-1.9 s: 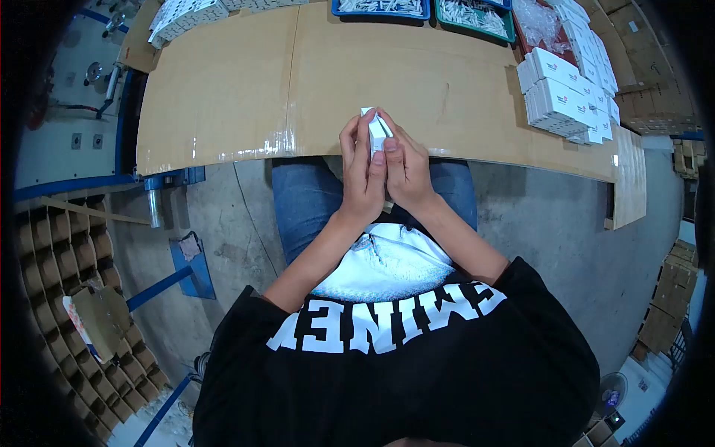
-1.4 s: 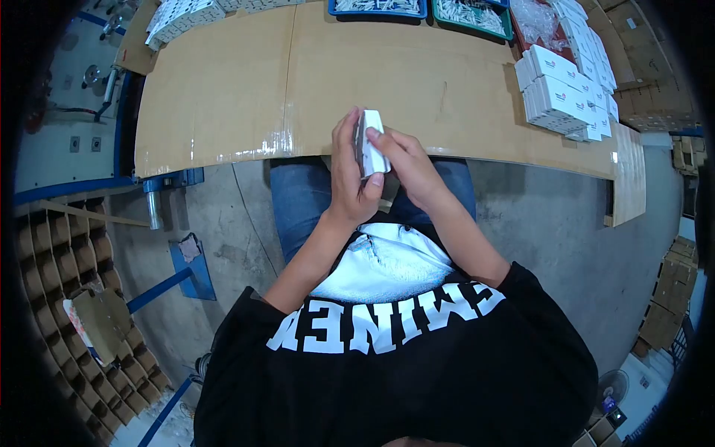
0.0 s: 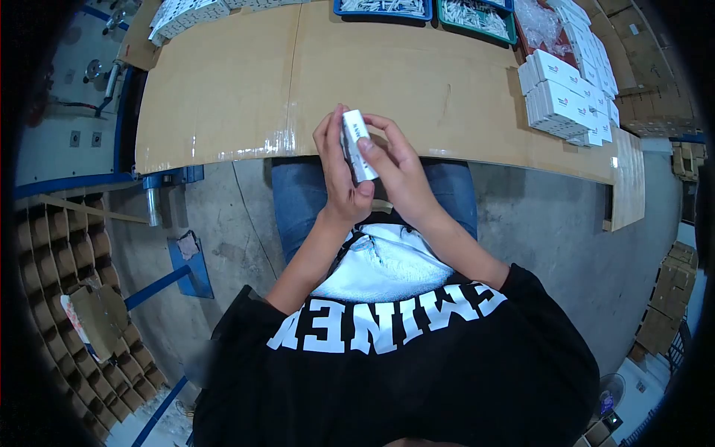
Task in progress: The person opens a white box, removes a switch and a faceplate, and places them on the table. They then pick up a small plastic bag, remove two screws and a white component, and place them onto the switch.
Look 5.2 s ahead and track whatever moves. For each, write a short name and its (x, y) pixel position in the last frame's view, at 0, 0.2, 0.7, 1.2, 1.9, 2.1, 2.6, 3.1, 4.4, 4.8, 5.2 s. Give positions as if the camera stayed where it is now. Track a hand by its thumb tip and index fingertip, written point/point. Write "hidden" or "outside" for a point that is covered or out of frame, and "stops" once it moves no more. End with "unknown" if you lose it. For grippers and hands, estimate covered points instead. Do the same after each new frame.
white square switch body: (355, 146) (348, 150) (342, 156) (335, 160) (360, 157) (363, 159) (361, 157) (362, 145) (364, 153) (358, 161) (357, 163)
white square faceplate: (365, 143) (357, 147) (351, 149) (346, 151) (373, 152) (375, 155) (373, 152) (372, 139) (371, 149) (366, 153) (367, 154)
left hand: (376, 185)/(333, 109) (373, 195)/(327, 110) (354, 190)/(329, 118) (348, 198)/(319, 121) (330, 130)/(376, 128) (332, 131)/(378, 128) (341, 128)/(373, 133) (349, 130)/(374, 133) (391, 193)/(346, 115) (376, 188)/(343, 128) (372, 193)/(342, 130)
right hand: (359, 145)/(355, 123) (351, 146)/(348, 124) (349, 159)/(344, 130) (352, 159)/(341, 134) (358, 196)/(359, 129) (361, 198)/(365, 128) (374, 184)/(365, 125) (404, 139)/(377, 115) (370, 141)/(348, 137) (370, 148)/(347, 170) (374, 150)/(348, 175)

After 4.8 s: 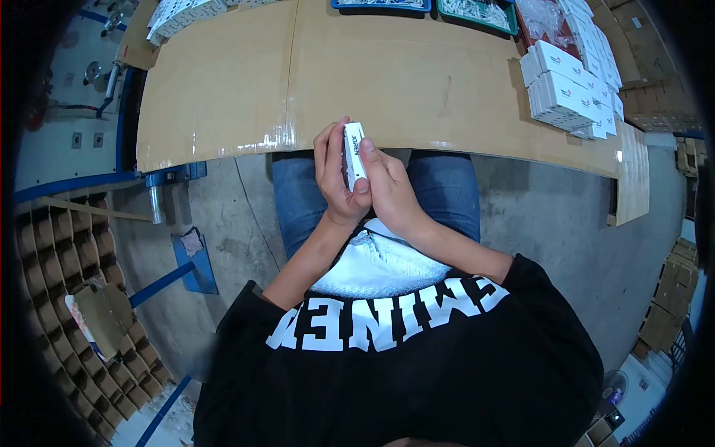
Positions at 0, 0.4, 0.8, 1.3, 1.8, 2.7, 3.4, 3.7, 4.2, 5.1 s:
white square switch body: (354, 154) (353, 157) (338, 135) (358, 148) (362, 126) (344, 135) (353, 138) (349, 133) (354, 139) (368, 132)
white square faceplate: (362, 146) (363, 147) (353, 136) (370, 146) (371, 122) (356, 136) (362, 136) (360, 130) (362, 134) (377, 130)
left hand: (373, 181)/(339, 121) (368, 186)/(338, 124) (339, 131)/(335, 104) (342, 128)/(373, 124) (372, 132)/(369, 115) (337, 122)/(363, 126) (343, 123)/(367, 127) (340, 119)/(366, 121) (335, 119)/(368, 129) (387, 160)/(351, 98)
right hand: (366, 141)/(343, 164) (370, 143)/(345, 169) (375, 140)/(368, 135) (360, 178)/(367, 120) (382, 141)/(373, 108) (361, 159)/(358, 129) (372, 152)/(364, 126) (371, 146)/(362, 120) (402, 117)/(387, 113) (391, 112)/(376, 117)

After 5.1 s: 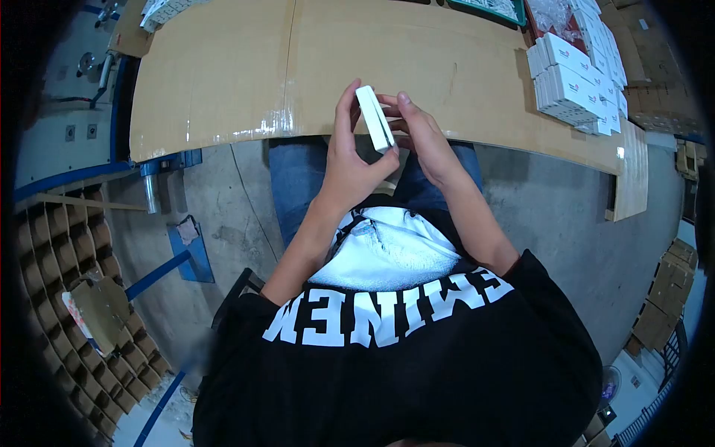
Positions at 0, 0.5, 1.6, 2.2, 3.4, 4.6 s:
white square switch body: (372, 118) (365, 132) (369, 131) (351, 133) (362, 142) (364, 125)
white square faceplate: (382, 116) (372, 127) (378, 129) (359, 127) (375, 137) (376, 120)
left hand: (393, 148)/(355, 82) (386, 149)/(355, 93) (396, 166)/(352, 87) (358, 155)/(342, 103) (331, 113)/(371, 109) (338, 99)/(379, 104)
right hand: (397, 99)/(380, 103) (375, 112)/(351, 109) (377, 125)/(356, 127) (359, 133)/(345, 123) (365, 176)/(363, 111) (395, 153)/(387, 103)

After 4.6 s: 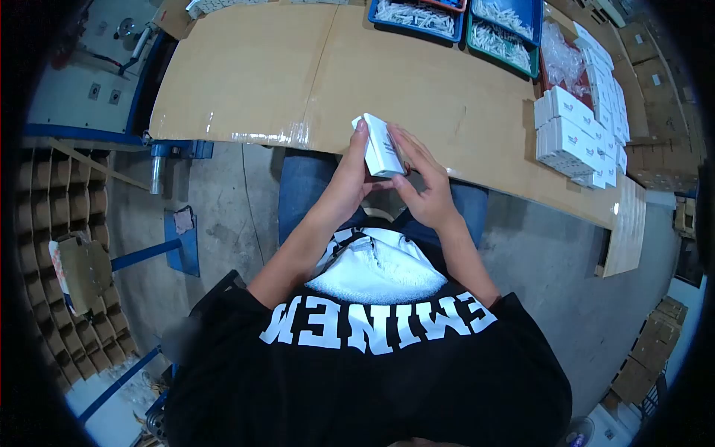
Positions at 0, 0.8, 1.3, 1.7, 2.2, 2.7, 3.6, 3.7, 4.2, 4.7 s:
white square switch body: (374, 148) (370, 135) (378, 135) (378, 139) (382, 147) (400, 148) (397, 151) (389, 153) (383, 163) (378, 145)
white square faceplate: (385, 145) (380, 135) (387, 135) (389, 140) (390, 145) (408, 146) (407, 148) (397, 150) (396, 152) (390, 148)
left hand: (357, 120)/(391, 133) (371, 136)/(388, 141) (381, 137)/(395, 142) (378, 139)/(391, 144) (377, 133)/(397, 144) (412, 165)/(398, 116) (408, 181)/(392, 116) (409, 171)/(388, 112) (386, 185)/(385, 129) (387, 160)/(376, 106)
right hand: (398, 177)/(398, 132) (385, 159)/(386, 130) (394, 157)/(394, 127) (392, 158)/(390, 132) (413, 140)/(399, 131) (409, 136)/(403, 122) (408, 141)/(390, 134) (399, 146)/(386, 131) (394, 156)/(387, 135) (389, 168)/(394, 115)

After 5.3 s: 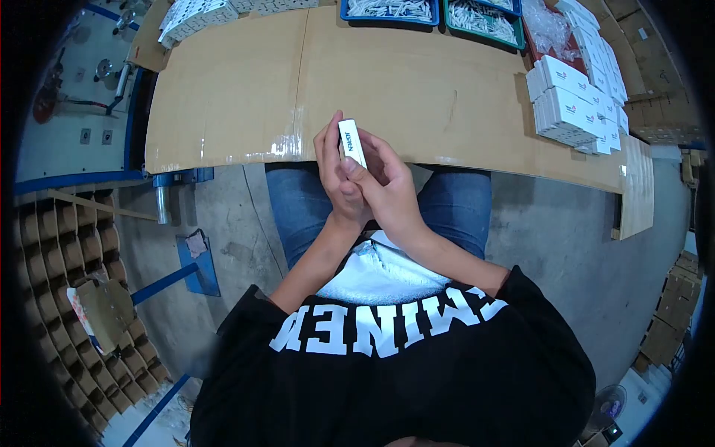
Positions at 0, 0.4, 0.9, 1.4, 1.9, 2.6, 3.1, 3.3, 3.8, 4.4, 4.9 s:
white square switch body: (351, 146) (353, 155) (343, 153) (350, 140) (368, 158) (366, 163) (382, 144) (387, 142) (353, 145) stops
white square faceplate: (368, 150) (362, 147) (355, 145) (363, 144) (377, 157) (379, 155) (393, 135) (398, 131) (366, 142) stops
left hand: (342, 178)/(338, 115) (361, 195)/(341, 121) (342, 178)/(329, 121) (359, 159)/(333, 108) (346, 134)/(383, 135) (349, 140)/(377, 138) (383, 149)/(373, 122) (402, 164)/(369, 119) (335, 134)/(367, 132) (356, 140)/(374, 143) (355, 143)/(373, 143)
right hand: (350, 157)/(355, 133) (361, 163)/(358, 135) (360, 161)/(355, 131) (377, 146)/(380, 122) (362, 188)/(366, 133) (380, 181)/(375, 131) (414, 152)/(388, 119) (421, 150)/(391, 118) (375, 170)/(370, 134) (371, 161)/(369, 133) (375, 159)/(370, 133)

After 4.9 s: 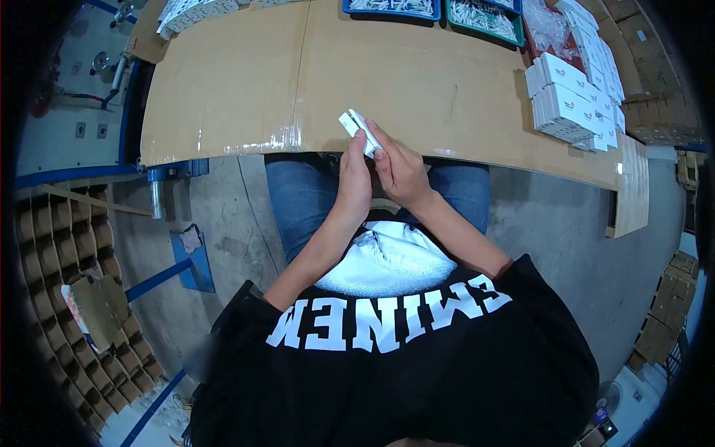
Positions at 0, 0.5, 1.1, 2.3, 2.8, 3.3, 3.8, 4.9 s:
white square switch body: (354, 131) (356, 134) (377, 141) (383, 151) (377, 139) (352, 111) (359, 100) (360, 91)
white square faceplate: (365, 130) (365, 131) (387, 138) (404, 140) (418, 129) (416, 105) (424, 100) (431, 96)
left hand: (357, 133)/(375, 134) (354, 133)/(372, 132) (381, 143)/(362, 117) (413, 181)/(372, 118) (394, 174)/(364, 114) (373, 132)/(322, 98) (376, 123)/(338, 88) (377, 113)/(336, 83)
right hand: (378, 148)/(374, 122) (379, 150)/(372, 127) (406, 117)/(394, 110) (412, 124)/(389, 118) (426, 115)/(412, 105) (417, 118)/(435, 97) (422, 119)/(441, 100) (433, 112)/(449, 96)

